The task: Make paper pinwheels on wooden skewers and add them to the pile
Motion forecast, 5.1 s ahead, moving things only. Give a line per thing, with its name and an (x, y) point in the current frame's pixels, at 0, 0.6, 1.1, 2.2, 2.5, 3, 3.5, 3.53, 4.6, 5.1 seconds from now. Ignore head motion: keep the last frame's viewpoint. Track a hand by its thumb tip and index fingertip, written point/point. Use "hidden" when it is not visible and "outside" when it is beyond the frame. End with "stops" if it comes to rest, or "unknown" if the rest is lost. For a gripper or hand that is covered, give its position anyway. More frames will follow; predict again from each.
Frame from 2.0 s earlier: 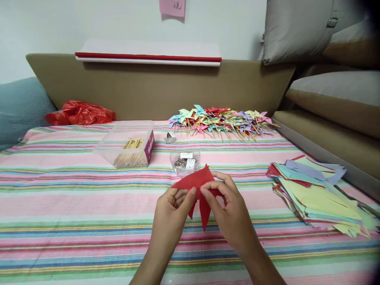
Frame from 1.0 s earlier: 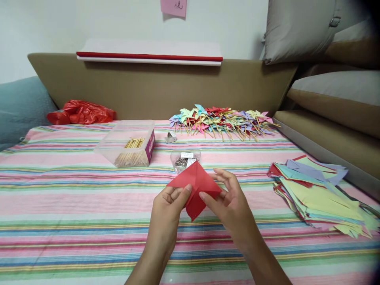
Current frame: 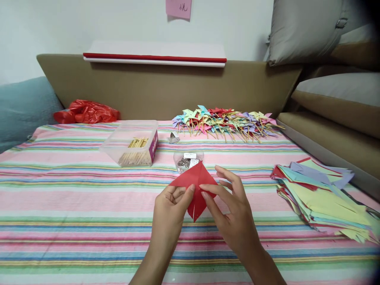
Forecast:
red pinwheel paper: (197, 187) (191, 185) (194, 183) (201, 186) (201, 186) (205, 192) (207, 185) (208, 184) (201, 184) (202, 189)
left hand: (196, 185)/(192, 192) (190, 181)/(188, 185) (193, 183)/(188, 189) (202, 187)/(197, 193) (202, 189)/(195, 194) (203, 192)/(196, 176) (202, 189)/(197, 180) (201, 188)/(196, 177) (199, 186)/(201, 189) (200, 189)/(198, 193)
right hand: (209, 194)/(201, 189) (209, 204)/(197, 199) (204, 197)/(199, 200) (204, 192)/(208, 198) (204, 193)/(214, 185) (206, 193)/(202, 187) (207, 190)/(204, 186) (209, 189)/(205, 185) (204, 188)/(200, 181) (205, 189)/(204, 181)

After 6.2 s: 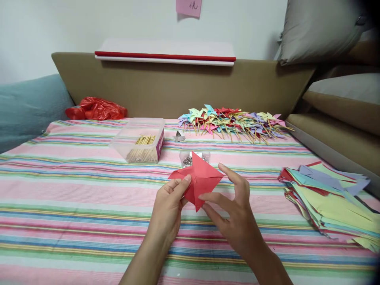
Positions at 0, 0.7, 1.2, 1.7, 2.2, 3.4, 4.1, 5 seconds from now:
red pinwheel paper: (197, 180) (206, 181) (208, 181) (208, 182) (213, 194) (209, 184) (200, 185) (206, 183)
left hand: (191, 176)/(193, 186) (205, 182)/(200, 195) (206, 184)/(201, 196) (208, 186)/(199, 198) (212, 193)/(202, 201) (209, 185)/(209, 192) (199, 180)/(201, 188) (207, 185)/(202, 198)
right hand: (210, 199)/(202, 200) (212, 190)/(211, 192) (211, 188)/(213, 193) (211, 189)/(216, 189) (215, 193)/(208, 189) (212, 184)/(207, 182) (226, 183)/(226, 176) (215, 189)/(214, 192)

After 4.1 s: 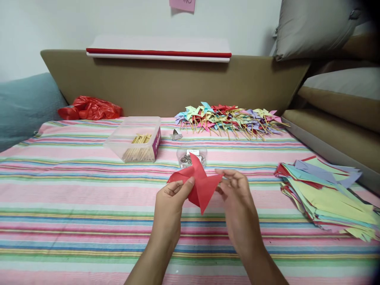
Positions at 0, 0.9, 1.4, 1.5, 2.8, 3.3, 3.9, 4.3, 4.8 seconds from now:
red pinwheel paper: (197, 183) (202, 181) (204, 181) (204, 181) (148, 168) (141, 169) (135, 169) (138, 169) (142, 168)
left hand: (195, 178)/(197, 186) (203, 183)/(199, 196) (206, 185)/(202, 199) (207, 185)/(203, 199) (150, 169)/(150, 175) (139, 169)/(144, 176) (135, 169)/(138, 180) (138, 169)/(141, 179) (140, 169)/(146, 177)
right hand: (222, 180)/(222, 173) (211, 187)/(210, 190) (211, 186)/(211, 190) (212, 186)/(211, 190) (217, 179)/(216, 179) (190, 158)/(190, 161) (183, 166)/(185, 162) (180, 166)/(184, 162) (224, 191)/(222, 197)

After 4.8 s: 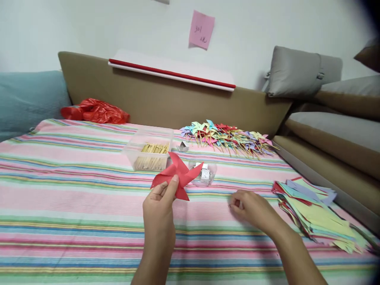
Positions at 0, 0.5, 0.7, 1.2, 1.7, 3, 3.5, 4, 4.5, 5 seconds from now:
red pinwheel paper: (178, 176) (180, 175) (185, 175) (194, 179) (205, 184) (226, 194) (226, 195) (228, 196) (229, 196) (230, 199)
left hand: (179, 176)/(179, 184) (183, 177)/(179, 183) (187, 177)/(183, 182) (197, 181)/(191, 185) (207, 187)/(203, 197) (227, 198)/(221, 212) (227, 201)/(225, 199) stops
right hand: (238, 204)/(236, 210) (231, 225)/(226, 207) (225, 226)/(226, 205) (238, 214)/(230, 207) (240, 204)/(235, 204) (233, 201)/(230, 205) (234, 203)/(231, 207) (237, 200)/(239, 194) (235, 201)/(229, 187) (234, 202)/(228, 197)

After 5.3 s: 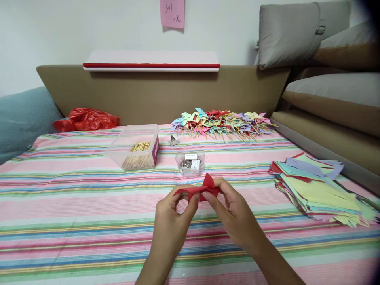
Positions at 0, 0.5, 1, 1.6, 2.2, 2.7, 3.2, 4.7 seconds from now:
red pinwheel paper: (202, 190) (201, 191) (203, 208) (203, 209) (205, 210) (200, 211) (199, 206) (231, 166)
left hand: (198, 194)/(201, 192) (196, 196)/(200, 194) (198, 206)/(205, 201) (192, 206)/(203, 203) (192, 211)/(201, 205) (186, 204)/(202, 201) (189, 199)/(196, 193) (141, 151)/(138, 149)
right hand: (206, 191)/(202, 191) (207, 191)/(202, 192) (213, 199)/(206, 197) (214, 200)/(207, 200) (216, 202)/(209, 205) (211, 203)/(203, 205) (211, 200)/(201, 200) (228, 173)/(227, 170)

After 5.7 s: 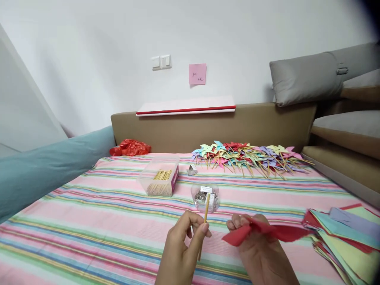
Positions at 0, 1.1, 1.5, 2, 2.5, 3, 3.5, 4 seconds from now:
red pinwheel paper: (259, 230) (213, 241) (212, 244) (214, 245) (213, 244) (209, 237) (211, 251) (211, 255)
wooden skewer: (204, 224) (210, 229) (208, 232) (209, 233) (208, 232) (207, 230) (205, 238) (205, 240)
left hand: (205, 221)/(207, 233) (205, 240)/(212, 243) (202, 241)/(209, 242) (203, 240)/(208, 245) (202, 242)/(208, 244) (196, 242)/(205, 243) (191, 246)/(200, 245) (191, 248)/(199, 245)
right hand: (253, 225)/(250, 222) (222, 235)/(215, 234) (220, 237)/(215, 237) (223, 238)/(217, 238) (220, 239)/(217, 236) (215, 235)/(219, 223) (215, 248)/(210, 235) (219, 249)/(214, 238)

